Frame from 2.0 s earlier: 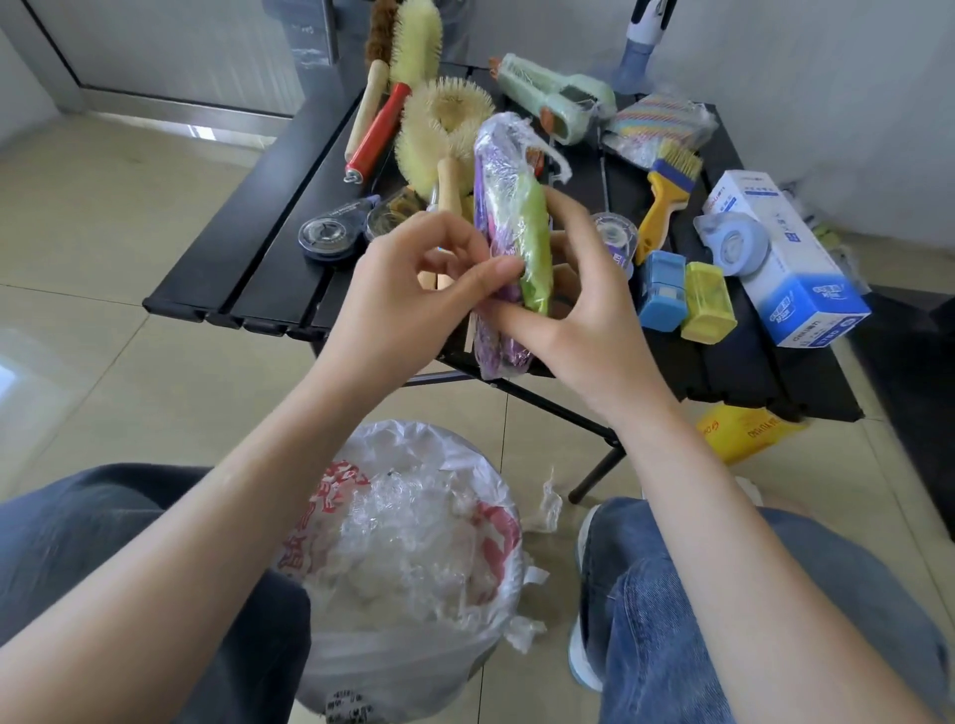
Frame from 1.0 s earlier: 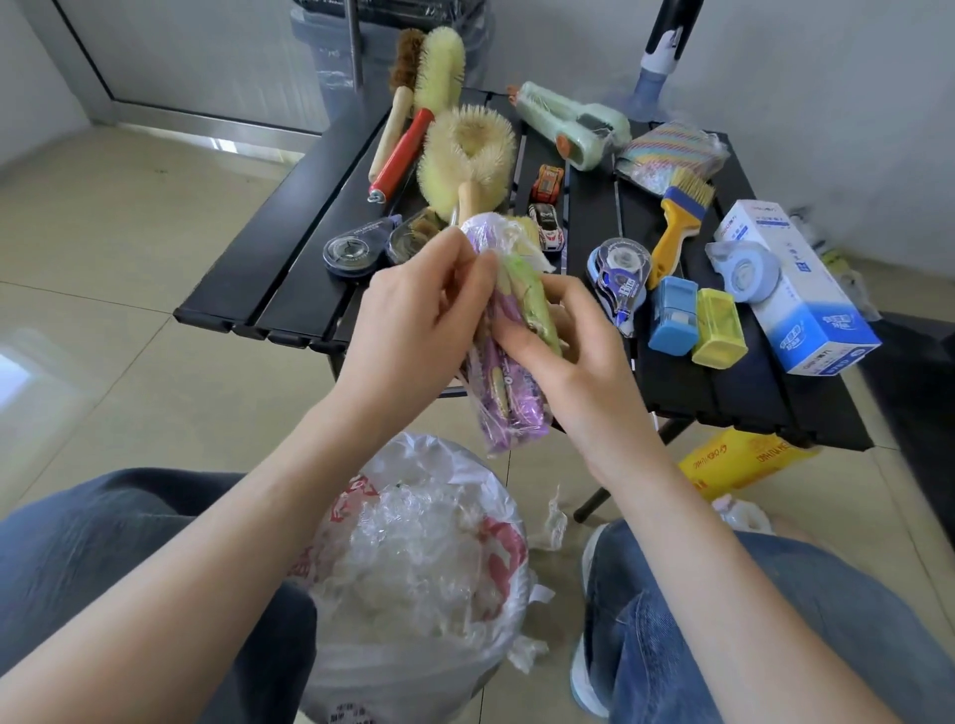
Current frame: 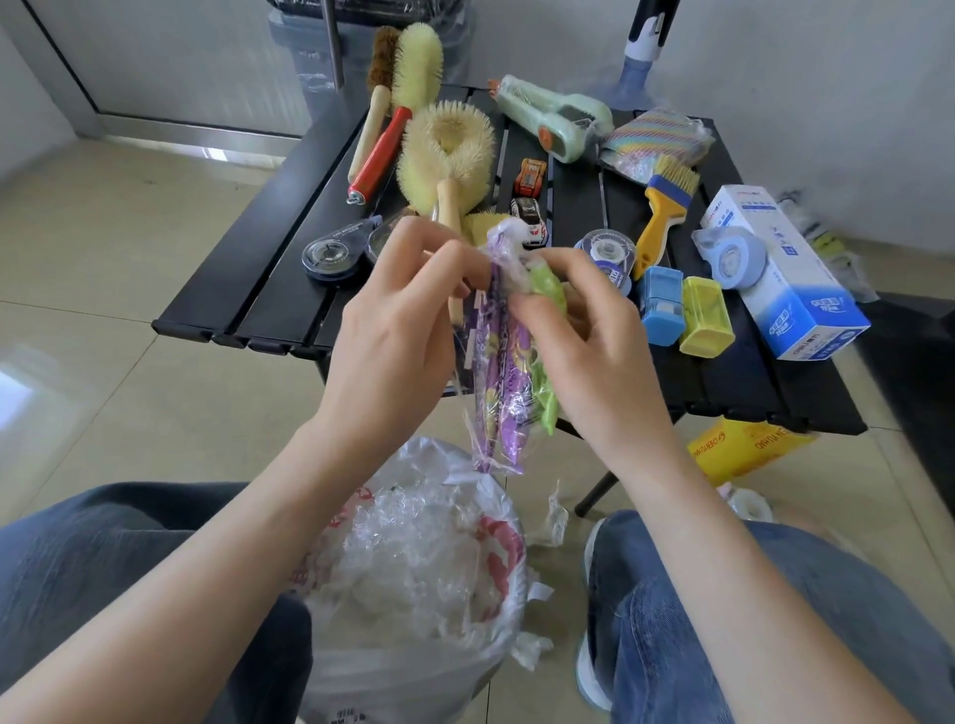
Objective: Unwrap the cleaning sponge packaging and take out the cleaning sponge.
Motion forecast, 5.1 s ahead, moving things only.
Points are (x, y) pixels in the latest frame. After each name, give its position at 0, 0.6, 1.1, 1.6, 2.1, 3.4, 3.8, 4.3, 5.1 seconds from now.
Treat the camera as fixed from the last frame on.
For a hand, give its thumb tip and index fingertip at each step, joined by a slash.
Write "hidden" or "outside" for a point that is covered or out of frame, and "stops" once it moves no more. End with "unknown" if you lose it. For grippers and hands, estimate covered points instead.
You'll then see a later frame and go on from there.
purple and green snack packets: (516, 351) (530, 366) (513, 371) (524, 329) (540, 324) (584, 274) (538, 224) (530, 221) (526, 290)
clear plastic wrap: (501, 328) (510, 341) (472, 329) (464, 300) (487, 288) (529, 262) (484, 202) (459, 211) (460, 218)
left hand: (421, 285)/(473, 274) (469, 271)/(493, 257) (413, 196)/(398, 215) (393, 225)/(417, 255) (512, 305)/(501, 340) (493, 375)/(494, 322) (472, 328)/(474, 291) (518, 299)/(487, 317) (449, 245)/(496, 280)
right hand: (510, 289)/(501, 281) (516, 304)/(502, 300) (477, 314)/(485, 303) (526, 276)/(498, 284) (548, 251)/(535, 269) (553, 270)/(593, 226) (490, 317)/(550, 240) (528, 304)/(530, 264) (509, 280)/(535, 244)

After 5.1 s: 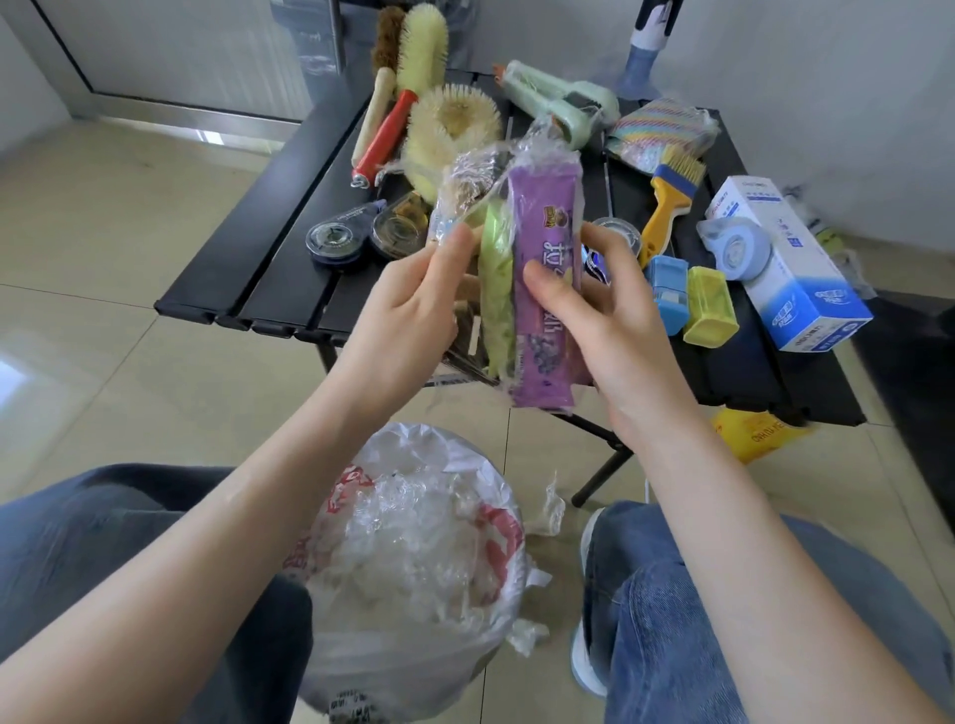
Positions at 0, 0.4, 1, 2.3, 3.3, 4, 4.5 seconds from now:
purple and green snack packets: (534, 276) (556, 279) (550, 294) (570, 302) (538, 321) (554, 335) (560, 264)
clear plastic wrap: (470, 202) (472, 223) (487, 275) (465, 289) (447, 283) (375, 250) (459, 280)
left hand: (459, 228)/(504, 265) (428, 222)/(486, 250) (455, 223)/(520, 236) (442, 231)/(496, 257) (450, 221)/(473, 256) (372, 183)/(402, 243) (544, 259)/(525, 310)
right hand: (518, 264)/(544, 230) (554, 263)/(551, 239) (608, 215)/(522, 239) (584, 251)/(564, 257) (511, 338)/(492, 301) (526, 334)/(515, 316) (549, 260)/(532, 251)

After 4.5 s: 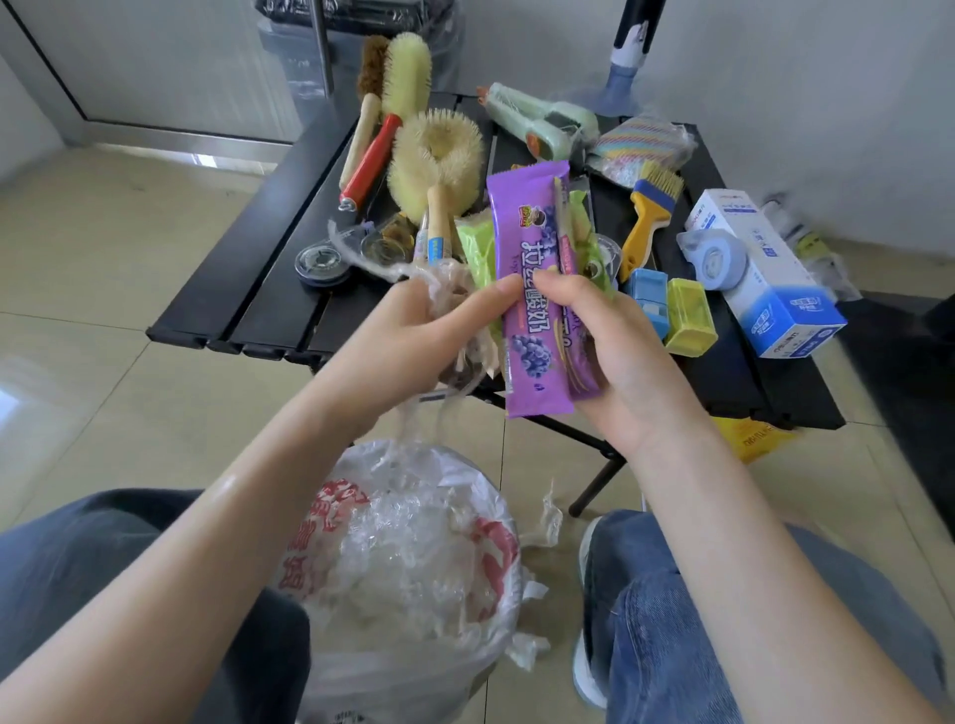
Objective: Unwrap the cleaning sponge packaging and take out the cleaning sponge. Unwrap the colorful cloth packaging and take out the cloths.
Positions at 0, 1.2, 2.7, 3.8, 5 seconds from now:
purple and green snack packets: (537, 284) (577, 180) (569, 196) stops
clear plastic wrap: (445, 299) (511, 199) (410, 521) stops
rainbow striped cleaning sponges: (640, 149) (640, 149) (640, 149) (640, 148) (666, 36)
clear plastic sponge wrapper: (640, 149) (640, 149) (640, 149) (640, 148) (661, 54)
left hand: (521, 279)/(506, 329) (553, 140)/(533, 127) (359, 498)/(406, 452) (605, 130)/(610, 82) (664, 17)/outside
right hand: (528, 279)/(511, 271) (596, 165)/(624, 153) (417, 480)/(415, 466) (661, 138)/(672, 95) (700, 11)/(709, 19)

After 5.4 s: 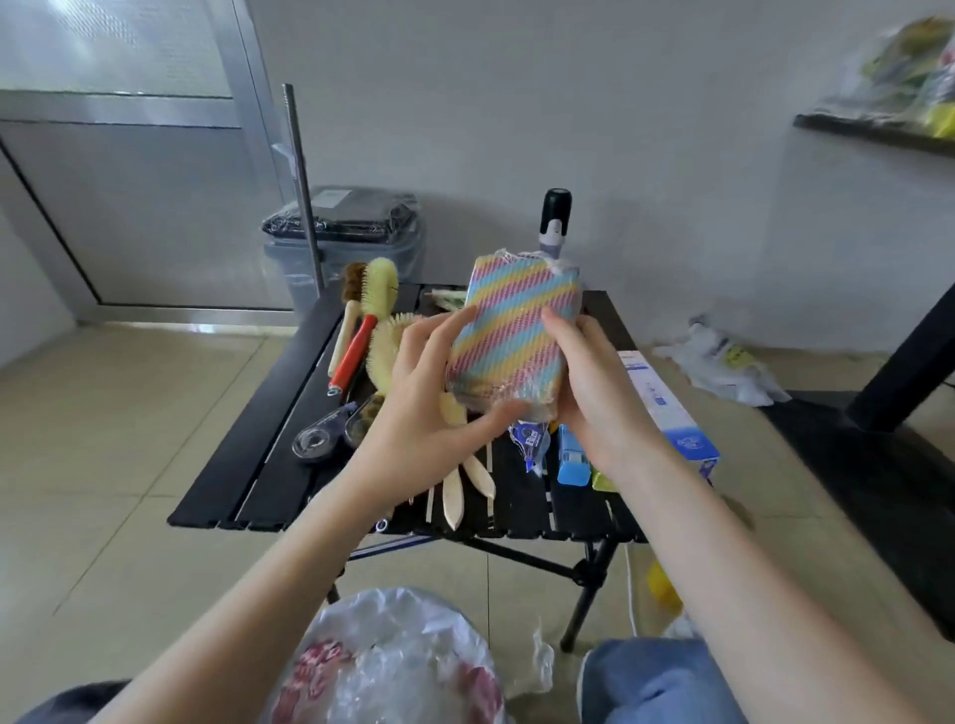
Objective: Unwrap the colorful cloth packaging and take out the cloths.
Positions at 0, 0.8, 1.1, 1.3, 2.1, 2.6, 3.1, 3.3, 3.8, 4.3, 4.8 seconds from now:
rainbow striped cleaning sponges: (512, 331) (435, 488) (430, 489) (433, 487) (438, 495) (473, 457) (436, 500) (424, 507) (422, 517) (440, 533) (420, 525)
clear plastic sponge wrapper: (512, 336) (435, 488) (430, 489) (433, 487) (438, 495) (473, 457) (436, 500) (424, 507) (422, 517) (440, 533) (420, 525)
left hand: (522, 403)/(484, 309) (374, 457)/(425, 465) (393, 459)/(409, 439) (381, 456)/(398, 432) (440, 520)/(442, 488) (405, 489)/(413, 463) (421, 497)/(395, 428) (413, 497)/(388, 434) (441, 514)/(418, 454) (451, 529)/(455, 488) (435, 513)/(417, 472)
right hand: (538, 309)/(532, 311) (428, 466)/(465, 427) (446, 465)/(460, 431) (464, 465)/(459, 437) (467, 454)/(459, 426) (518, 443)/(490, 444) (457, 496)/(424, 494) (488, 455)/(435, 465) (449, 486)/(431, 510) (472, 459)/(433, 509) (436, 517)/(431, 487)

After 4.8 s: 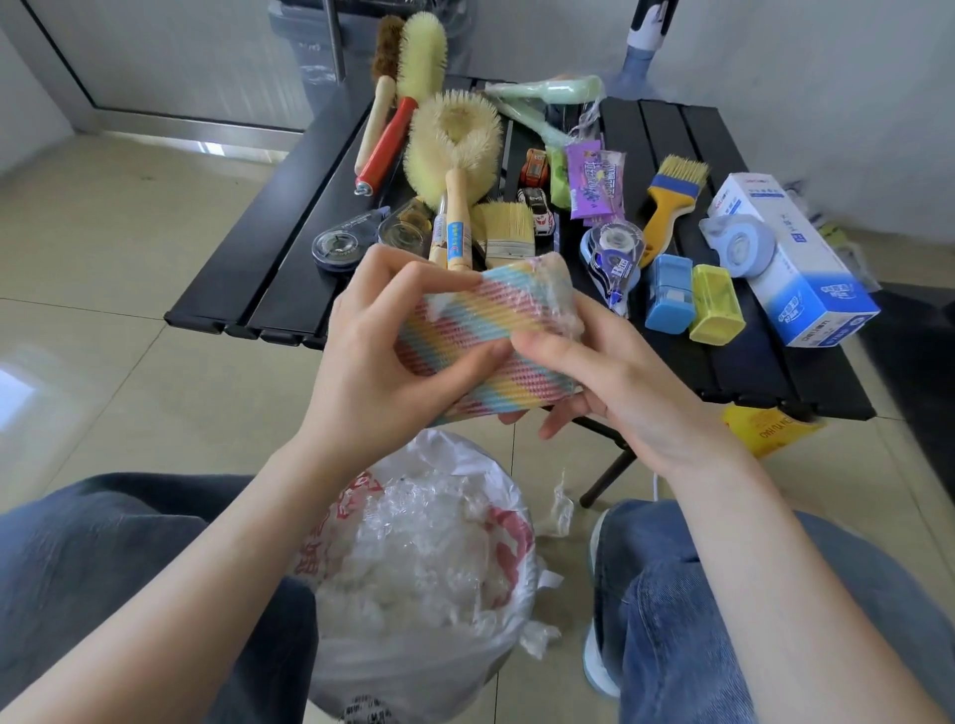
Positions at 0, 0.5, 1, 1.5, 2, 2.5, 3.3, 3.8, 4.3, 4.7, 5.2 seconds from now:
rainbow striped cleaning sponges: (489, 337) (487, 425) (524, 399) (547, 392) (567, 407) (568, 407) (568, 381) (571, 384) (564, 361) (559, 360) (581, 345)
clear plastic sponge wrapper: (489, 337) (487, 417) (512, 384) (528, 378) (553, 397) (546, 392) (541, 367) (546, 375) (547, 351) (541, 347) (543, 331)
left hand: (504, 332)/(479, 280) (517, 342)/(513, 308) (441, 290)/(445, 305) (435, 288)/(452, 279) (493, 370)/(493, 347) (439, 307)/(445, 329) (450, 300)/(442, 317) (461, 292)/(446, 305) (497, 366)/(467, 357) (517, 365)/(488, 338) (498, 353)/(475, 348)
right hand: (506, 336)/(495, 304) (510, 375)/(473, 372) (512, 347)/(508, 348) (536, 317)/(508, 313) (545, 322)/(530, 311) (549, 322)/(531, 315) (561, 301)/(551, 289) (582, 284)/(553, 306) (557, 302)/(564, 310) (575, 285)/(602, 350) (608, 259)/(599, 329)

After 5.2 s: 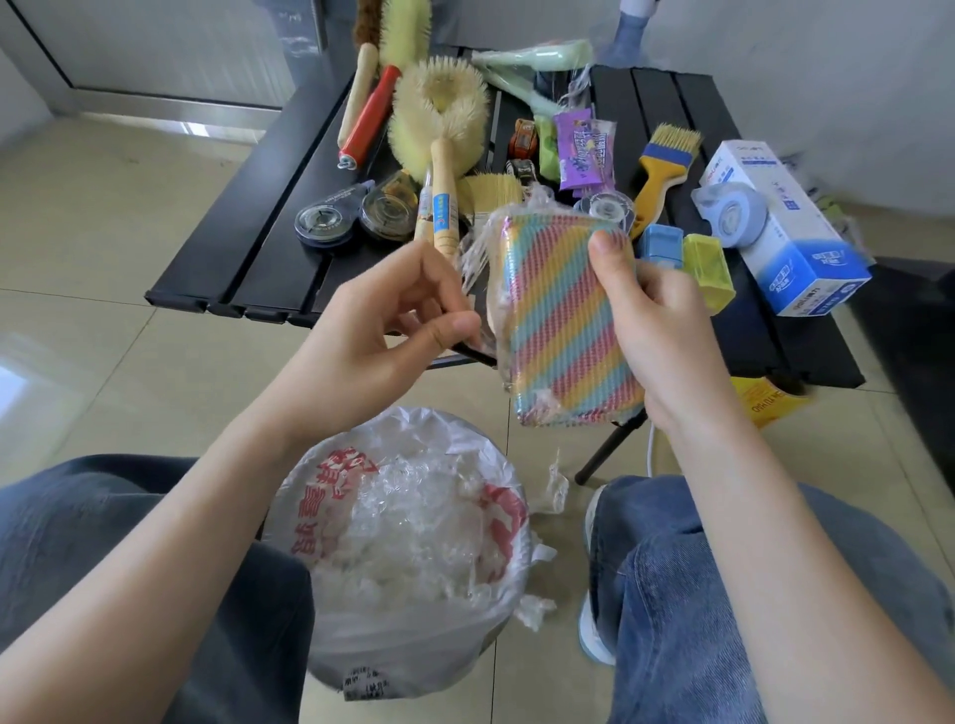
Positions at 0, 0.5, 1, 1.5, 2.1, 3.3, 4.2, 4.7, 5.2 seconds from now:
rainbow striped cleaning sponges: (570, 316) (593, 283) (555, 279) (536, 291) (492, 317) (507, 337) (517, 329) (522, 324) (482, 306)
clear plastic sponge wrapper: (530, 302) (537, 268) (501, 258) (487, 264) (473, 277) (457, 294) (385, 243) (423, 239) (413, 259)
left hand: (483, 323)/(460, 319) (461, 312)/(452, 332) (456, 279)/(432, 273) (419, 232)/(451, 281) (420, 221)/(467, 266) (463, 248)/(400, 277) (344, 199)/(347, 213) (443, 228)/(474, 241) (461, 251)/(435, 236)
right hand: (595, 226)/(589, 301) (646, 204)/(605, 280) (608, 212)/(558, 244) (593, 222)/(545, 243) (547, 247)/(560, 269) (509, 298)/(506, 238) unknown

